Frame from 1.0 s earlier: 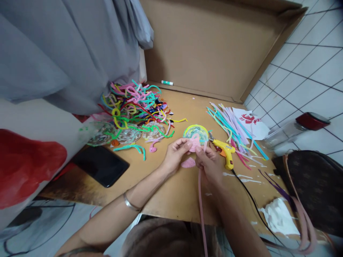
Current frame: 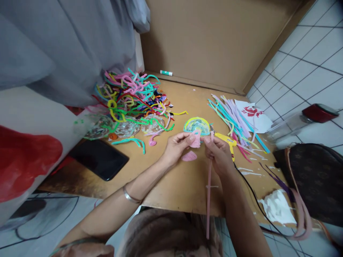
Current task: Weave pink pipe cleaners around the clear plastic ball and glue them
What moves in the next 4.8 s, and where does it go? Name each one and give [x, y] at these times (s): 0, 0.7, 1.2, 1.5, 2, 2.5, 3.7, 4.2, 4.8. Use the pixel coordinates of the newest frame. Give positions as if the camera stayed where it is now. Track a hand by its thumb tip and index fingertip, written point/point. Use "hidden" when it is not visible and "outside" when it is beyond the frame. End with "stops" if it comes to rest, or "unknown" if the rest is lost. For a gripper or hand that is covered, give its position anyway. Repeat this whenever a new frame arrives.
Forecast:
pink woven pipe cleaner piece: [195, 140] [208, 138] [212, 136] [208, 139] [205, 139] [204, 139] [205, 139] [199, 142] [197, 140]
pink woven pipe cleaner petal: [189, 156] [192, 155] [195, 145] [187, 131] [187, 132] [189, 132] [191, 136] [196, 153] [195, 153]
long pink pipe cleaner: [209, 186] [211, 184] [210, 183] [208, 185] [208, 186] [207, 185] [209, 185] [207, 189] [215, 193]
left hand: [196, 137]/[196, 139] [194, 157]/[194, 154] [197, 148]/[194, 148] [190, 134]/[183, 128] [190, 134]/[186, 133] [188, 131]/[186, 132] [195, 141]/[192, 139] [198, 139]/[197, 139] [200, 140]/[197, 137]
right hand: [205, 139]/[200, 142] [209, 137]/[214, 144] [213, 136]/[217, 143] [209, 138]/[213, 144] [205, 139]/[207, 143] [204, 139]/[206, 144] [206, 138]/[206, 143] [200, 141]/[200, 145] [204, 138]/[201, 141]

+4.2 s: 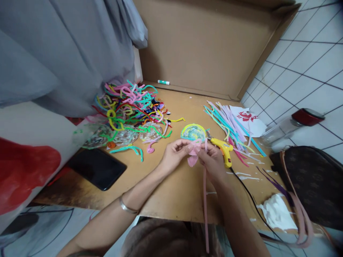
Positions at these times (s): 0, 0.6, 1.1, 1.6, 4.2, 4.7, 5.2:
long pink pipe cleaner: [205, 195] [213, 199] [211, 196] [213, 198] hidden [206, 189] [205, 190]

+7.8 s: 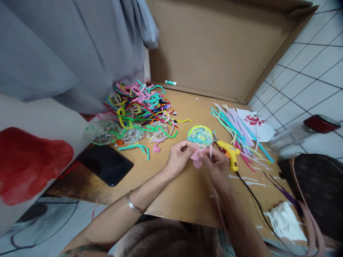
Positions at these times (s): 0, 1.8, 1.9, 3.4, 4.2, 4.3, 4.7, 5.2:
pink woven pipe cleaner piece: [199, 153] [201, 152] [201, 152] [206, 151] [206, 151] [206, 151] [205, 151] [205, 154]
left hand: [199, 145]/[196, 152] [198, 142]/[195, 153] [199, 144]/[196, 153] [207, 157]/[198, 152] [207, 158]/[200, 152] [207, 157]/[200, 152] [207, 159]/[200, 150] [208, 166]/[203, 150]
right hand: [199, 153]/[201, 161] [207, 149]/[206, 155] [207, 150]/[206, 155] [213, 147]/[214, 156] [213, 147]/[213, 157] [213, 147]/[213, 157] [211, 148]/[211, 155] [210, 149]/[211, 155]

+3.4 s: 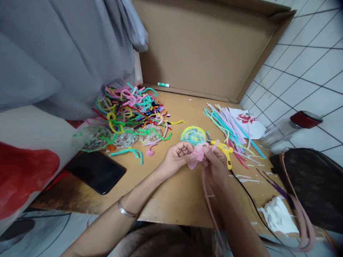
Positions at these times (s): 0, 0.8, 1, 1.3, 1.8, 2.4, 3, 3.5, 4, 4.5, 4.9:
pink woven pipe cleaner piece: [198, 152] [198, 152] [198, 151] [197, 152] [197, 155] [198, 156] [197, 154] [196, 155] [194, 156] [189, 152] [189, 151]
left hand: [199, 157]/[191, 153] [199, 159]/[192, 153] [198, 158]/[192, 153] [199, 159]/[192, 151] [200, 166]/[195, 151] [199, 167]/[195, 152] [199, 161]/[193, 151] [199, 153]/[194, 155] [196, 154]/[195, 156] [195, 156]/[194, 147] [191, 156]/[194, 149]
right hand: [204, 147]/[206, 156] [204, 147]/[205, 157] [204, 147]/[206, 157] [203, 148]/[203, 155] [202, 150]/[203, 156] [202, 149]/[202, 155] [201, 149]/[201, 156] [198, 149]/[198, 155] [197, 151]/[199, 155] stops

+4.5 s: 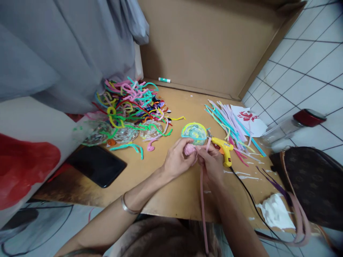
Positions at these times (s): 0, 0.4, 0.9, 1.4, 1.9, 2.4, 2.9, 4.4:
long pink pipe cleaner: [202, 194] [200, 195] [200, 194] [206, 197] [210, 199] [215, 201] [214, 200] [204, 195]
left hand: [195, 153]/[194, 143] [192, 152]/[194, 145] [195, 149]/[194, 145] [195, 144]/[193, 142] [195, 143]/[193, 143] [196, 145]/[193, 143] [194, 145]/[194, 148] [196, 147]/[192, 143]
right hand: [197, 146]/[199, 151] [195, 146]/[197, 153] [197, 146]/[200, 152] [198, 145]/[194, 146] [195, 147]/[190, 145] [194, 146]/[191, 153] [196, 146]/[195, 152] [196, 147]/[195, 146]

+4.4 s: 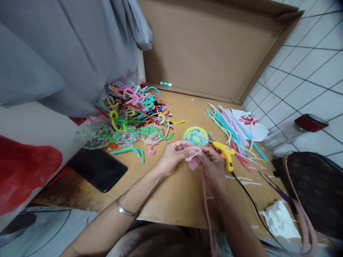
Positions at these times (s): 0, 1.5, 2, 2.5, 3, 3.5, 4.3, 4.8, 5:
pink woven pipe cleaner piece: [195, 152] [194, 154] [194, 151] [183, 143] [186, 151] [197, 161] [197, 161] [194, 152] [194, 150]
long pink pipe cleaner: [206, 201] [207, 203] [210, 205] [202, 198] [149, 135] [216, 122] hidden hidden hidden
left hand: [198, 152]/[193, 148] [197, 150]/[194, 149] [199, 151]/[199, 152] [190, 143]/[189, 143] [195, 155]/[193, 155] [201, 167]/[201, 168] [201, 165]/[201, 166] [199, 154]/[199, 158] [199, 152]/[199, 155]
right hand: [198, 151]/[197, 150] [195, 153]/[194, 151] [196, 152]/[197, 152] [196, 156]/[192, 155] [193, 158]/[187, 158] [200, 151]/[206, 142] [205, 161]/[197, 152] [201, 160]/[193, 153] [200, 157]/[195, 150]

